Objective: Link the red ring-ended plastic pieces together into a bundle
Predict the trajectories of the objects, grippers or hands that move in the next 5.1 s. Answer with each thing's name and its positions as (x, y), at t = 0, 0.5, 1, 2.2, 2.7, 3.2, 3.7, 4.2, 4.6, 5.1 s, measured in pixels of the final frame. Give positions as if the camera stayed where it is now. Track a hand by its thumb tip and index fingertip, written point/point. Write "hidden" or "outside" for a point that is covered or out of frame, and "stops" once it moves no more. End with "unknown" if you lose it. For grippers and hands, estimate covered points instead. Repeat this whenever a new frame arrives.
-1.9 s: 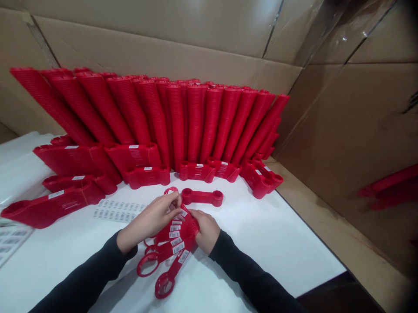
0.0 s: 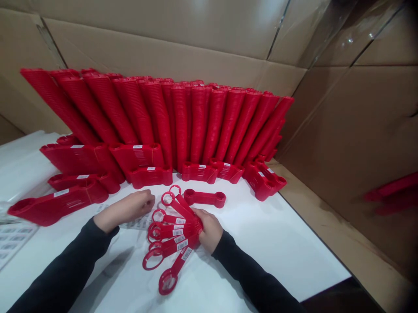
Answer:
fanned bunch of red ring-ended plastic pieces: (179, 231) (179, 231) (180, 233) (183, 230) (182, 231) (181, 233) (180, 231) (182, 222) (185, 219) (180, 228)
sheet of barcode stickers: (132, 222) (132, 220) (123, 218) (123, 218) (123, 218) (123, 218) (123, 218) (123, 218) (123, 218) (133, 225)
left hand: (152, 206)/(151, 210) (153, 205)/(148, 209) (185, 209)/(180, 214) (187, 210)/(184, 216) (187, 207)/(182, 214) (189, 209)/(184, 213) (179, 196)/(177, 192) (170, 191)/(173, 187) (165, 203)/(169, 206) (152, 208)/(154, 211)
right hand: (194, 226)/(184, 209) (195, 226)/(186, 210) (197, 227)/(186, 208) (198, 221)/(189, 206) (196, 223)/(188, 207) (196, 226)/(187, 207) (195, 227)/(185, 207) (198, 219)/(192, 199) (203, 218)/(195, 196) (196, 223)/(187, 205)

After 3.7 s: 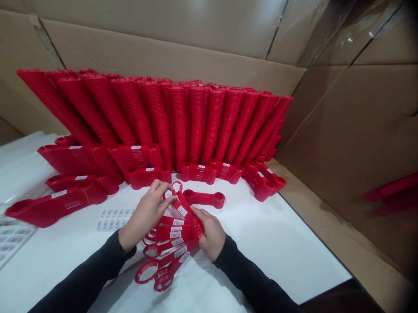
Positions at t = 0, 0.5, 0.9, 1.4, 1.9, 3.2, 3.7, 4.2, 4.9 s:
fanned bunch of red ring-ended plastic pieces: (178, 232) (181, 223) (183, 220) (178, 230) (178, 230) (179, 232) (179, 234) (181, 229) (181, 229)
sheet of barcode stickers: (118, 219) (118, 219) (118, 219) (131, 226) (122, 207) (132, 202) stops
left hand: (177, 197)/(175, 193) (168, 192)/(171, 188) (163, 204)/(168, 207) (151, 209)/(152, 212) (153, 209)/(154, 212) (183, 211)/(180, 215) (184, 210)/(179, 213) (179, 207)/(176, 212) (186, 208)/(184, 213)
right hand: (193, 229)/(184, 208) (197, 220)/(190, 200) (202, 219)/(194, 197) (194, 224)/(185, 205) (195, 225)/(185, 205) (194, 224)/(186, 206) (193, 226)/(186, 207) (196, 224)/(188, 205) (196, 223)/(187, 205)

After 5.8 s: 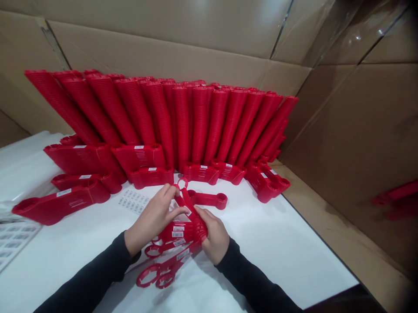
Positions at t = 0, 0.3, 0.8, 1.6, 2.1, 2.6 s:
fanned bunch of red ring-ended plastic pieces: (180, 233) (179, 232) (186, 220) (181, 227) stops
left hand: (185, 204)/(180, 199) (176, 193)/(173, 186) (171, 202)/(165, 204) (159, 207)/(164, 209) (166, 208)/(169, 211) (166, 210)/(168, 213)
right hand: (193, 228)/(188, 207) (195, 227)/(188, 205) (203, 218)/(198, 196) (199, 223)/(190, 202) (199, 222)/(192, 205) (199, 223)/(190, 206)

